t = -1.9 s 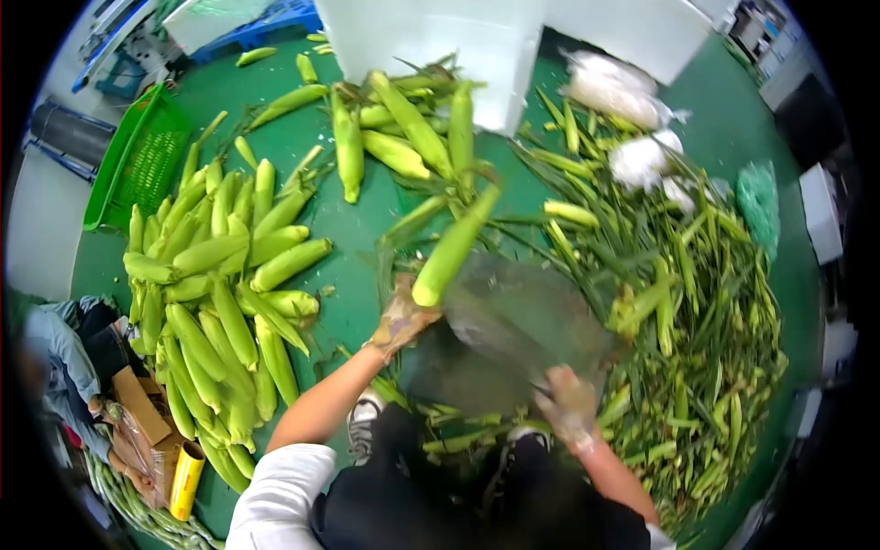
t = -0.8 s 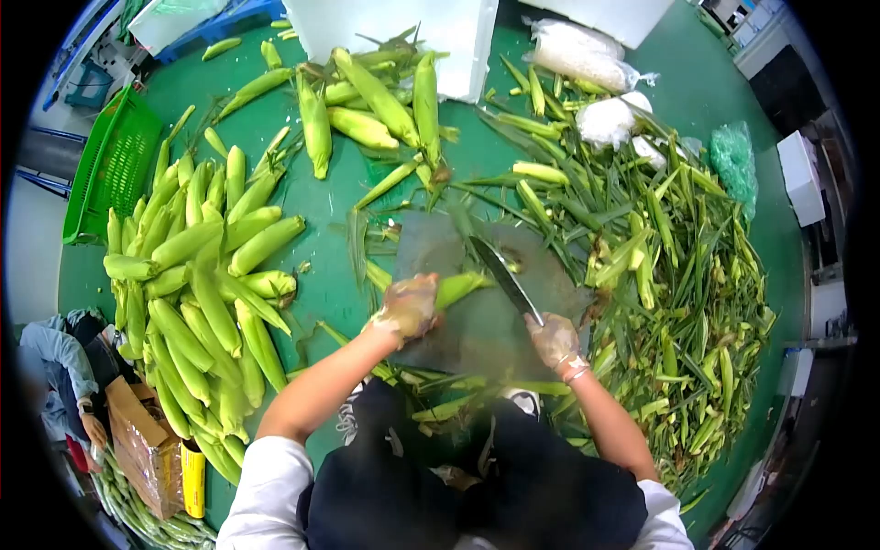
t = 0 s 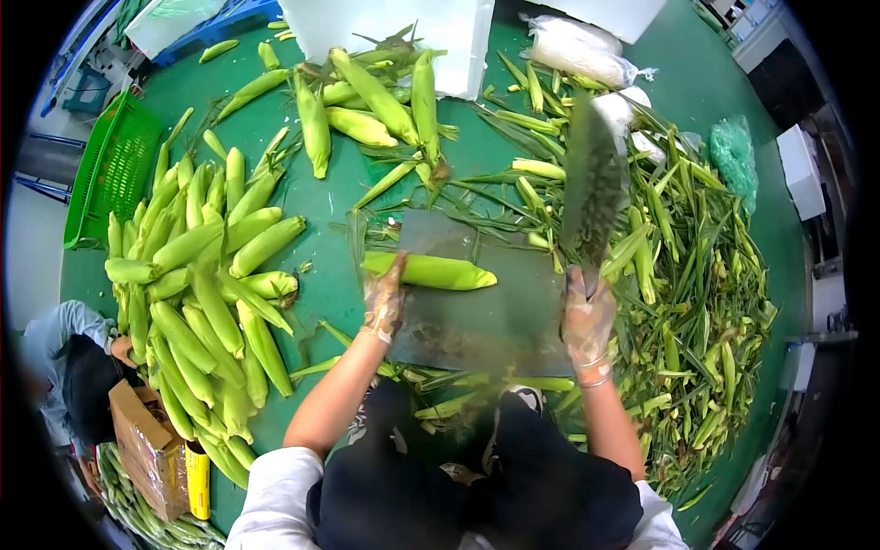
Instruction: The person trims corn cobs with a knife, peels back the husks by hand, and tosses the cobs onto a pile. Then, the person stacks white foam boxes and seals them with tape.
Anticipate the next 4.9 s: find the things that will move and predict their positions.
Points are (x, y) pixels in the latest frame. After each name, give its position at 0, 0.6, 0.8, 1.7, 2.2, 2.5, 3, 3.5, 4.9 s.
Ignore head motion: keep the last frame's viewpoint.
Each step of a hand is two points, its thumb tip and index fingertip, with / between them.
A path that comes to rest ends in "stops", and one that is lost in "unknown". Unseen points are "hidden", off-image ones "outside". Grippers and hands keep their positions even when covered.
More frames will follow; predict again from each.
cleaver knife: (591, 192) (525, 256) (464, 269) (535, 233) (516, 251) (601, 181) (679, 243) (583, 229) (634, 196)
green corn cob: (429, 271) (160, 305) (128, 305) (172, 395) hidden hidden hidden hidden hidden
green corn cob: (312, 128) (312, 128) (312, 128) (431, 273) (415, 281) (436, 254) (199, 314) hidden hidden
green corn cob: (359, 128) (359, 128) (359, 128) (359, 128) (359, 128) (359, 128) (359, 128) (359, 128) (467, 277)
left hand: (405, 260)/(402, 257) (125, 330)/(140, 310) (121, 332)/(129, 324) (426, 301)/(409, 270) (417, 297)/(400, 275) (408, 250)/(404, 248) (149, 315)/(165, 310) (247, 178)/(254, 184) (453, 302)/(441, 273)
right hand: (568, 279)/(568, 286) (529, 312)/(538, 320) (482, 318)/(496, 319) (546, 295)/(558, 310) (526, 283)/(537, 285) (550, 270)/(551, 274) (663, 300)/(665, 300) (587, 283)/(593, 291) (602, 278)/(606, 283)

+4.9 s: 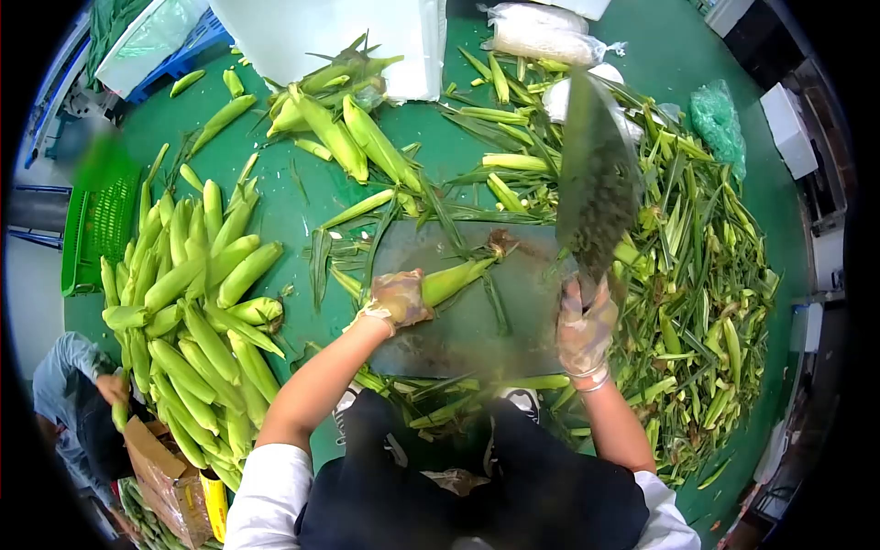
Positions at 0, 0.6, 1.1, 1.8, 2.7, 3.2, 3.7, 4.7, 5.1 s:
cleaver knife: (595, 186) (593, 179) (517, 272) (377, 219) (484, 259) (501, 278) stops
green corn cob: (443, 285) (427, 273) (379, 274) (432, 271) (434, 272) (411, 291) (418, 288) (422, 289) (423, 297)
left hand: (430, 312)/(416, 284) (424, 274)/(409, 260) (380, 265)/(372, 256) (445, 284)/(427, 252) (383, 234)/(389, 244) (388, 266)/(389, 247) (409, 282)/(403, 247) (419, 280)/(409, 255) (420, 286)/(414, 259)
right hand: (569, 279)/(576, 283) (577, 263)/(583, 276) (532, 320)/(542, 317) (407, 235)/(428, 249) (499, 243)/(494, 252) (416, 278)/(423, 256) (433, 269)/(441, 246) (432, 267)/(439, 252) (426, 271)/(431, 248)

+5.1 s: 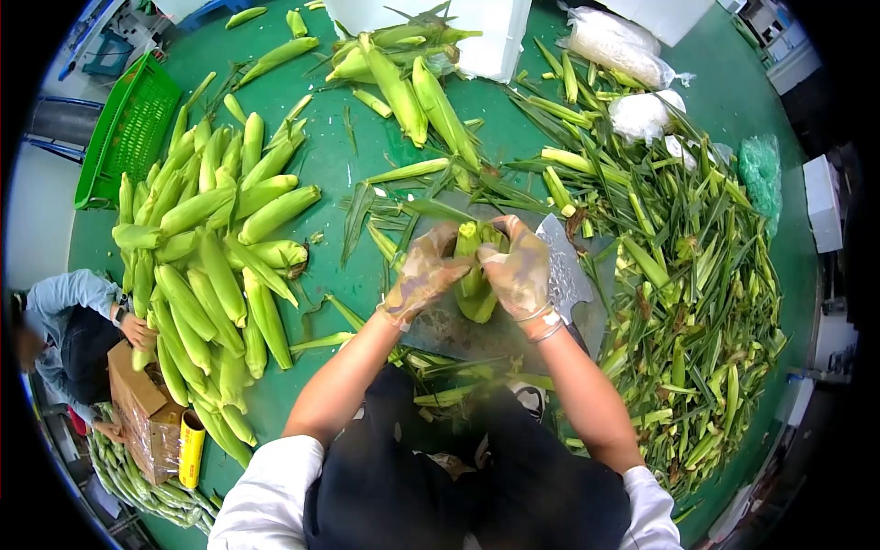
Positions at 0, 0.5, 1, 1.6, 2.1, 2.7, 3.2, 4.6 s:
green corn cob: (474, 271) (461, 262) (401, 222) (375, 210) (342, 165) (315, 127) (321, 187) (306, 183)
left hand: (474, 259)/(471, 231) (451, 239)/(452, 233) (329, 172)/(354, 180) (283, 155)/(308, 155) unknown
right hand: (485, 244)/(495, 223) (487, 252)/(494, 240) (495, 247)/(504, 222) (380, 293)/(374, 263) unknown

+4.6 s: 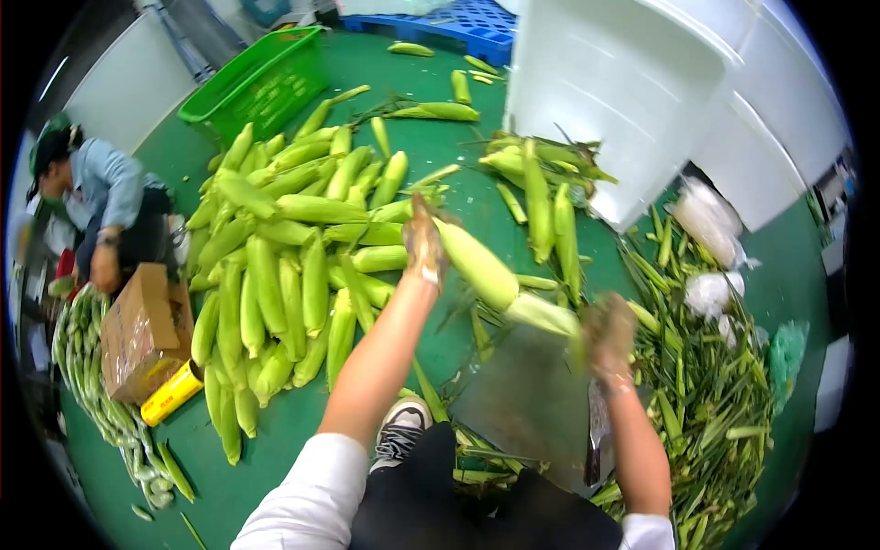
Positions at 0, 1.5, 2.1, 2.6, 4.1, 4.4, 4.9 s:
cleaver knife: (597, 419) (648, 381) (647, 396) (692, 350) (568, 369) (656, 390) (714, 357)
green corn cob: (538, 201) (586, 354) (544, 379) (516, 408) hidden (229, 238) (229, 238)
green corn cob: (567, 241) (567, 241) (567, 241) (567, 241) (567, 241) (570, 236) (563, 358)
left hand: (412, 194)/(435, 210) (570, 382)/(568, 345) (564, 386)/(552, 369) (557, 400)/(542, 397) (437, 208)/(439, 200) (586, 256)/(565, 250) (538, 382)/(534, 355)
right hand: (617, 305)/(605, 304) (618, 414)/(621, 421) (609, 426)/(604, 435) (638, 405)/(641, 413) (554, 429)/(559, 435) (623, 437)/(618, 446) (659, 411)/(656, 418)

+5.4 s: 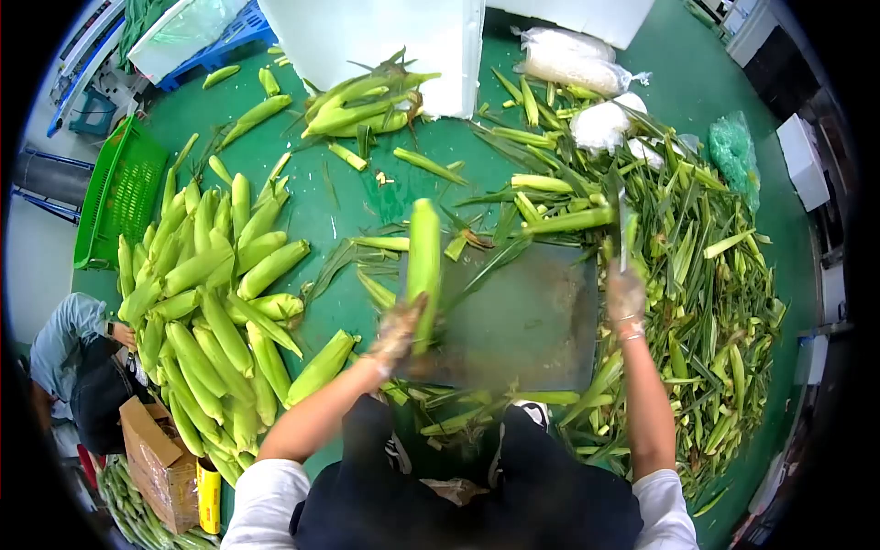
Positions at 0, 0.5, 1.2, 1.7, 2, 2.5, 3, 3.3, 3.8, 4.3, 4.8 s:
cleaver knife: (619, 223) (518, 261) (548, 283) (535, 253) (463, 222) (494, 182) (593, 218) (604, 230) (441, 291) (537, 217) (610, 194)
green corn cob: (424, 268) (473, 266) (427, 285) (207, 372) hidden hidden hidden hidden hidden hidden hidden
green corn cob: (322, 367) (322, 367) (322, 367) (322, 367) (322, 367) (173, 355) hidden hidden hidden hidden hidden
green corn cob: hidden hidden hidden (335, 122) (335, 122) (335, 122) (336, 114) (360, 123) (415, 307) (433, 304) (438, 289)
left hand: (437, 308)/(437, 303) (463, 291)/(450, 268) (420, 326)/(405, 294) (222, 390)/(203, 375) (259, 379)/(235, 362) (188, 365)/(169, 358) (301, 147)/(299, 129) (342, 155)/(331, 136) (413, 334)/(403, 307) (455, 310)/(445, 292) (419, 291)/(419, 276)
right hand: (610, 260)/(615, 275) (538, 287)/(545, 296) (549, 329)/(550, 338) (558, 304)/(559, 301) (493, 272)/(501, 277) (523, 213)/(530, 219) (601, 256)/(614, 257) (607, 274)/(619, 277) (494, 337)/(508, 331) (516, 314)/(523, 315) (567, 298)/(564, 305)

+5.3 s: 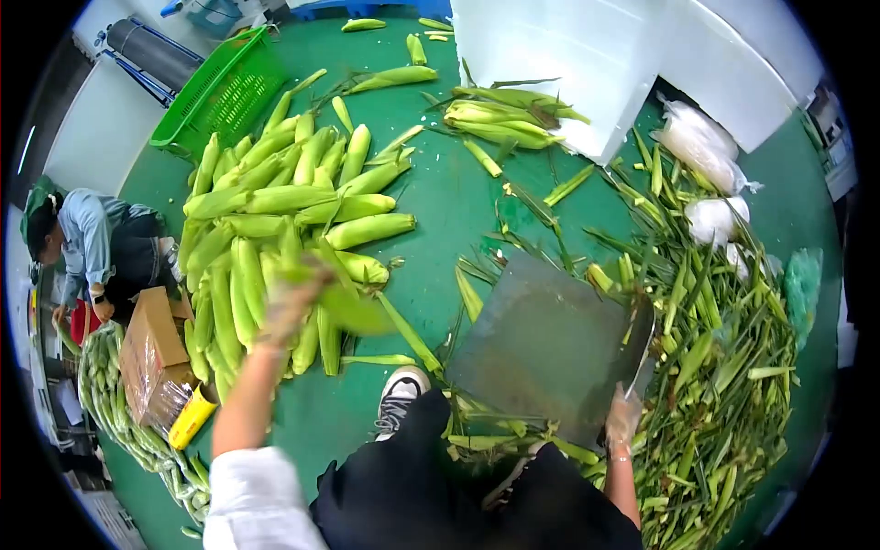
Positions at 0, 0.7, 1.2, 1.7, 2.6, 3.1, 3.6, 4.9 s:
cleaver knife: (637, 344) (580, 342) (605, 316) (635, 338) (587, 339) (601, 337) (611, 336) (577, 336)
green corn cob: (506, 133) (505, 130) (512, 268) (517, 304) (423, 291) (180, 257) hidden hidden
green corn cob: hidden hidden (499, 133) (499, 133) (499, 133) (499, 133) (506, 134) (536, 324)
left hand: (318, 282)/(318, 269) (481, 139)/(480, 128) (467, 287)/(461, 261) (492, 336)/(473, 323) (443, 314)/(436, 279) (177, 281)/(168, 262) (478, 129)/(483, 117) (544, 341)/(537, 315)
right hand: (616, 386)/(614, 393) (585, 390)/(589, 398) (599, 371)/(604, 380) (620, 368)/(617, 379) (571, 404)/(573, 405) (666, 359)/(667, 365) (613, 385)/(619, 389) (573, 377)/(578, 384)

